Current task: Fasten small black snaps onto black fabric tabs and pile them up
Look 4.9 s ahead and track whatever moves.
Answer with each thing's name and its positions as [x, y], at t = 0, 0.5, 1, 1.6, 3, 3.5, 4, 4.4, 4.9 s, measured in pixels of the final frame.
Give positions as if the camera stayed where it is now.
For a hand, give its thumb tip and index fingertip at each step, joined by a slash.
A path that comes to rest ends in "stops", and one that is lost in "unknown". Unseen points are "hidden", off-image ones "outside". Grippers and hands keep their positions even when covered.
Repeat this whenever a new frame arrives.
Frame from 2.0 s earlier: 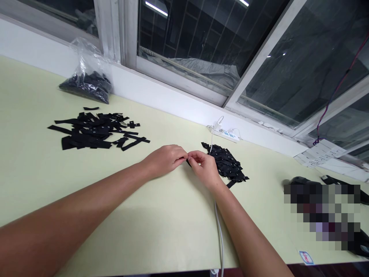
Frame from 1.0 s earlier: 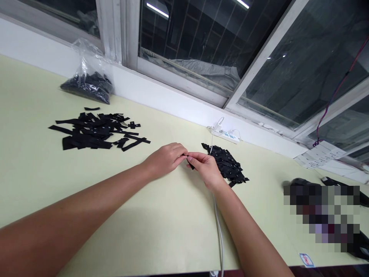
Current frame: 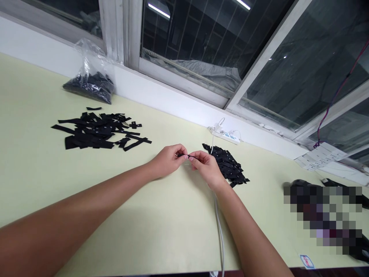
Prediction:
left hand: [188, 157]/[186, 158] [190, 157]/[189, 155] [190, 158]/[189, 156] [191, 159]/[190, 157] [180, 149]/[165, 151] [179, 147]/[164, 149] [179, 149]/[165, 150] [178, 147]/[166, 149] [134, 137]/[137, 135]
right hand: [189, 158]/[188, 157] [193, 157]/[193, 156] [196, 155]/[195, 151] [197, 153]/[197, 151] [222, 156]/[225, 162] [239, 151]/[235, 159] [221, 161]/[224, 167] [244, 151]/[239, 156] [220, 153]/[219, 156]

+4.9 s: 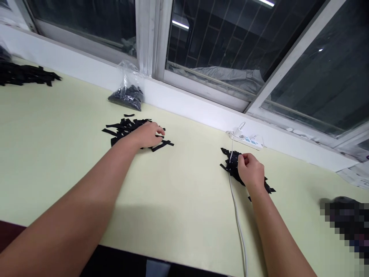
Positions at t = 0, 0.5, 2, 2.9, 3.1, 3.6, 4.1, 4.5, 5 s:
black fabric tab: [160, 145] hidden [218, 161] [214, 161] stops
left hand: [160, 139]/[163, 137] [165, 145]/[160, 146] [213, 161]/[215, 161] [212, 161]/[215, 163] [209, 163]/[212, 165] [207, 163]/[210, 167] [207, 162]/[215, 166] [208, 160]/[213, 163] [208, 153]/[212, 155]
right hand: [241, 157]/[239, 160] [235, 156]/[233, 161] [219, 155]/[215, 157] [214, 161]/[213, 163] [212, 163]/[208, 165] [211, 162]/[206, 164] [211, 161]/[207, 164] [211, 160]/[209, 163] [212, 161]/[211, 161]

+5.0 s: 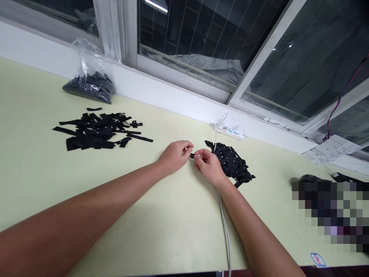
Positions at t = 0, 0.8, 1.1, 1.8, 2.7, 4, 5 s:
black fabric tab: [193, 155] [198, 149] [200, 149] [199, 150] [195, 153] [197, 152] [199, 152]
left hand: [190, 149]/[194, 150] [193, 148]/[197, 147] [195, 151]/[199, 151] [197, 154]/[199, 155] [196, 156]/[197, 154] [193, 153]/[197, 154] [195, 151]/[197, 154]
right hand: [195, 156]/[194, 156] [200, 150]/[199, 154] [200, 149]/[201, 151] [198, 152]/[200, 154] [199, 156]/[196, 156] [200, 155]/[198, 156] [202, 155]/[200, 154]

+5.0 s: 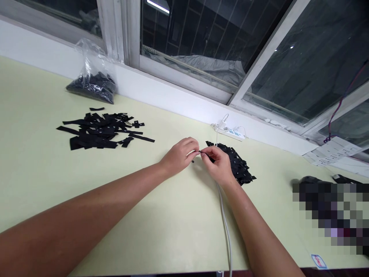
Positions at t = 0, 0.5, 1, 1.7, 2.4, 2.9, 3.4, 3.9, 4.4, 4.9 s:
black fabric tab: [201, 152] [200, 148] [195, 142] [195, 142] [195, 144] [195, 144] [201, 159] [200, 159] [197, 158] [197, 154]
left hand: [196, 152]/[198, 155] [194, 146]/[195, 148] [189, 141]/[189, 142] [189, 142]/[189, 143] [189, 143]/[190, 145] [189, 144]/[190, 145] [199, 160]/[199, 164] [197, 156]/[197, 158] [194, 157]/[195, 158] [196, 155]/[195, 156]
right hand: [203, 155]/[201, 155] [200, 157]/[198, 153] [192, 161]/[188, 160] [194, 161]/[194, 163] [196, 163]/[193, 166] [196, 164]/[194, 165] [202, 153]/[202, 153] [201, 156]/[200, 155] stops

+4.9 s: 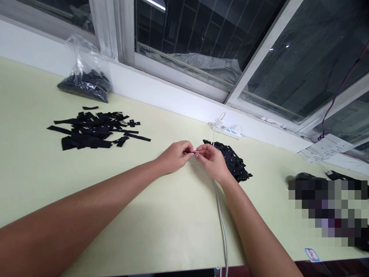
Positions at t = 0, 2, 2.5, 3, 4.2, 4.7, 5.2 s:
black fabric tab: [138, 137] [138, 137] [138, 137] [144, 140] [179, 154] stops
left hand: [192, 154]/[192, 155] [190, 151]/[192, 151] [178, 143]/[179, 145] [145, 138]/[145, 142] [182, 154]/[180, 152] [181, 152]/[179, 151] [179, 153]/[178, 149]

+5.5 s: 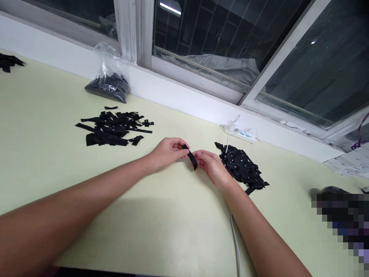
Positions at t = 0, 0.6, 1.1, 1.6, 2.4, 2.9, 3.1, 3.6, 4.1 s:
left hand: [191, 152]/[189, 149] [192, 151]/[191, 150] [183, 153]/[192, 149] [188, 156]/[191, 155] [188, 159]/[187, 160] [189, 159]/[187, 159] [188, 158]/[189, 157] [186, 154]/[188, 154] [189, 151]/[190, 151]
right hand: [196, 153]/[191, 157] [195, 153]/[190, 156] [194, 154]/[195, 154] [189, 156]/[189, 156] [188, 160]/[185, 161] [187, 160]/[185, 162] [189, 157]/[188, 159] [194, 157]/[192, 159] [196, 153]/[196, 151]

